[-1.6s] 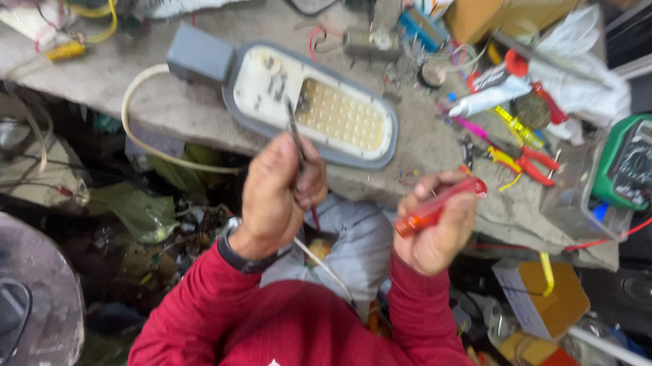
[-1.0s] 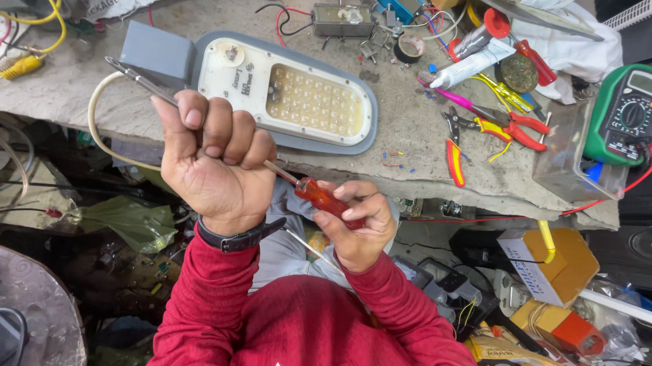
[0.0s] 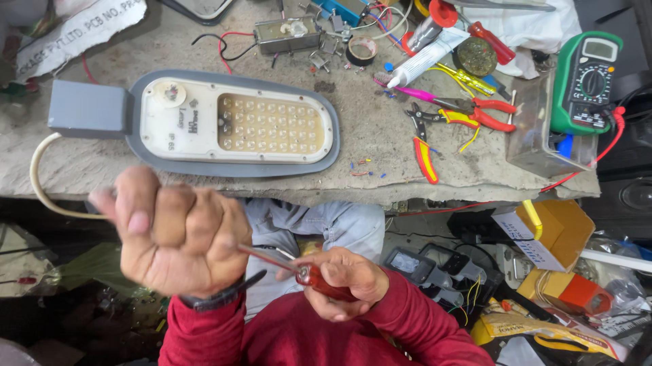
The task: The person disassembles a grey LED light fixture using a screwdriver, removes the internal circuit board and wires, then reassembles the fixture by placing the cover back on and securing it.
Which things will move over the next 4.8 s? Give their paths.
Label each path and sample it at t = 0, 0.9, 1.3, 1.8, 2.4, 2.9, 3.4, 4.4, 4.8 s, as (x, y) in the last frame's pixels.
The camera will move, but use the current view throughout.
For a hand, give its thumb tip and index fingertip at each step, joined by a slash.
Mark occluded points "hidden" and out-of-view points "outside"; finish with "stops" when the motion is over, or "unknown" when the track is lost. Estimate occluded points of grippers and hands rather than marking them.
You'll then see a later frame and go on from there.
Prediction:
long screwdriver with translucent red handle: (304, 272) (478, 87) (454, 84) (423, 117) (416, 74) (414, 65) (403, 68) (456, 58) (483, 64)
left hand: (83, 193)/(139, 227) (336, 128)/(337, 125) (336, 146)/(338, 141) (327, 151)/(336, 145) (351, 143)/(340, 125) (350, 142)/(337, 121) (344, 140)/(339, 123) (312, 159)/(315, 143) (330, 112)/(314, 110)
right hand: (329, 266)/(283, 279) (566, 67)/(563, 44) (534, 65)/(548, 33) (529, 119)/(514, 67) (502, 79)/(427, 28) (359, 119)/(369, 98) (361, 115)/(361, 91) (405, 90)/(415, 73) (436, 86)/(446, 75)

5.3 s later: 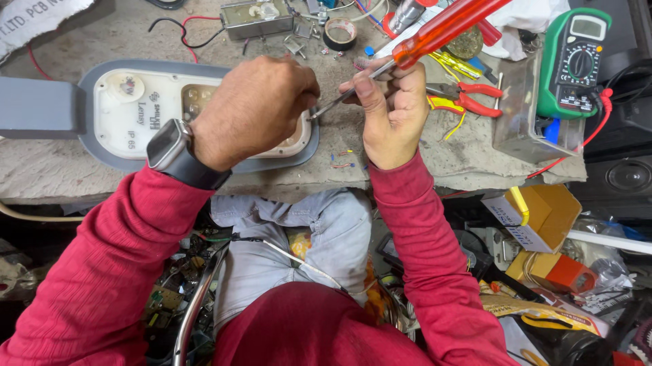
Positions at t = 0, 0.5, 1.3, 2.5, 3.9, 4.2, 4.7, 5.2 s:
long screwdriver with translucent red handle: (418, 48) (410, 53) (359, 50) (367, 42) (475, 32) (431, 50) (469, 42) (413, 35)
left hand: (308, 99)/(301, 99) (306, 111)/(316, 108) (322, 109)/(324, 93) (322, 122)/(307, 93) (308, 113)/(303, 111) (300, 102)/(292, 100) (278, 83)/(274, 79) (294, 90)/(295, 83)
right hand: (361, 80)/(379, 64) (349, 91)/(374, 75) unknown

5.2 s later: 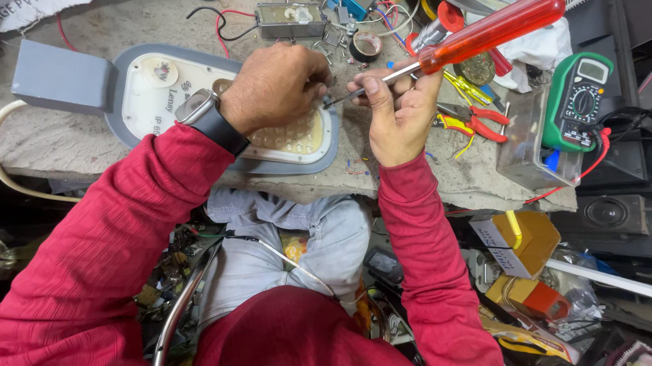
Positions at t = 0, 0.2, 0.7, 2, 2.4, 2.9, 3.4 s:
long screwdriver with translucent red handle: (443, 54) (419, 44) (406, 40) (389, 23) (404, 35) (517, 37) (527, 43)
left hand: (322, 90)/(323, 83) (336, 106)/(339, 90) (345, 103)/(334, 95) (345, 101)/(333, 70) (319, 107)/(318, 93) (325, 93)/(306, 95) (336, 49)/(317, 52)
right hand: (371, 80)/(401, 61) (352, 77)/(375, 66) outside (362, 67)/(369, 37) (370, 57)/(380, 41) (474, 43)/(483, 33) (486, 44)/(491, 33)

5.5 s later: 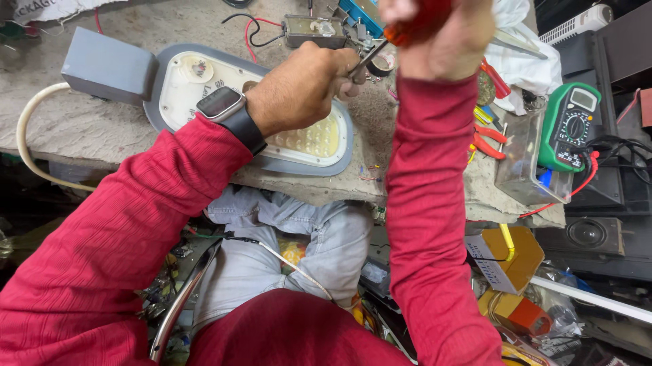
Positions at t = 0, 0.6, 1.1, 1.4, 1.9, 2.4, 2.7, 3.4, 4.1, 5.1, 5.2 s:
long screwdriver with translucent red handle: (399, 32) (399, 27) (406, 38) (405, 33) (441, 44) (472, 46) (423, 65) (455, 118) (458, 127) (448, 104) (455, 119)
left hand: (349, 88)/(358, 74) (354, 98)/(350, 64) (351, 105)/(337, 63) (330, 102)/(322, 88) (326, 93)/(319, 92) (362, 46)/(352, 36) (338, 101)/(319, 87) (335, 165)/(332, 154) (334, 167)/(330, 153) (352, 163)/(339, 148) (357, 165)/(337, 147)

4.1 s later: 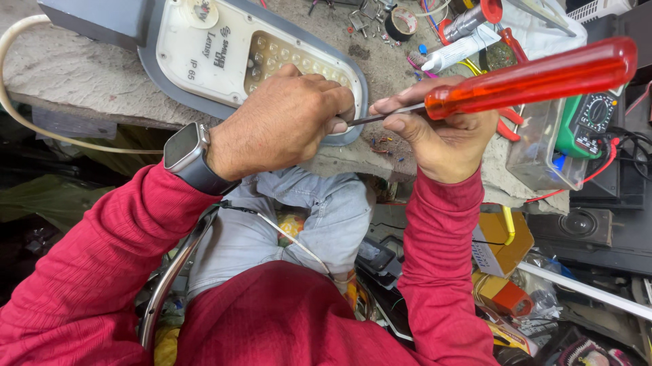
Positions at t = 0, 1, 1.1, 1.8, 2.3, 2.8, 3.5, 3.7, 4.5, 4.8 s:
long screwdriver with translucent red handle: (484, 94) (478, 64) (482, 84) (476, 54) (478, 90) (530, 84) (527, 91) (523, 89) (513, 93) (542, 96)
left hand: (341, 132)/(337, 116) (362, 128)/(348, 111) (367, 131)/(347, 109) (345, 137)/(339, 116) (333, 136)/(332, 118) (333, 135)/(322, 119) (327, 105)/(311, 111) (337, 116)/(321, 106) (374, 32)/(364, 18) (342, 35)/(320, 24)
right hand: (388, 118)/(416, 85) (404, 109)/(437, 64) (378, 103)/(414, 71) (385, 107)/(404, 79) (385, 105)/(408, 80) (459, 91)/(474, 75) (474, 95)/(486, 81) (472, 94)/(485, 79) (466, 96)/(475, 82) (480, 96)/(489, 86)

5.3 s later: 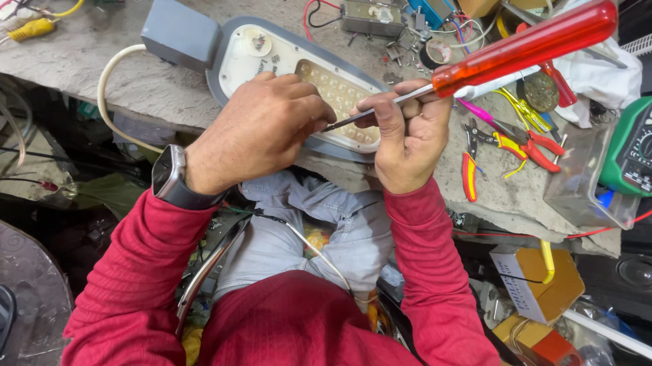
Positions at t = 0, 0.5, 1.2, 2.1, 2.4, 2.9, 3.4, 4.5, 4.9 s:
long screwdriver with translucent red handle: (469, 73) (460, 78) (452, 91) (460, 73) (451, 46) (462, 63) (512, 67) (544, 92) (535, 88)
left hand: (306, 130)/(321, 121) (314, 128)/(321, 123) (304, 165)/(323, 86) (353, 137)/(331, 111) (344, 133)/(351, 92) (333, 125)/(336, 96) (320, 128)/(323, 117) (332, 113)/(312, 100) (333, 114)/(319, 95)
right hand: (380, 102)/(399, 88) (364, 112)/(382, 98) (544, 115)/(535, 53) (352, 109)/(389, 75) (368, 102)/(395, 62) (364, 97)/(385, 64) (437, 91)/(449, 71) (492, 95)/(498, 83) (485, 94)/(491, 82)

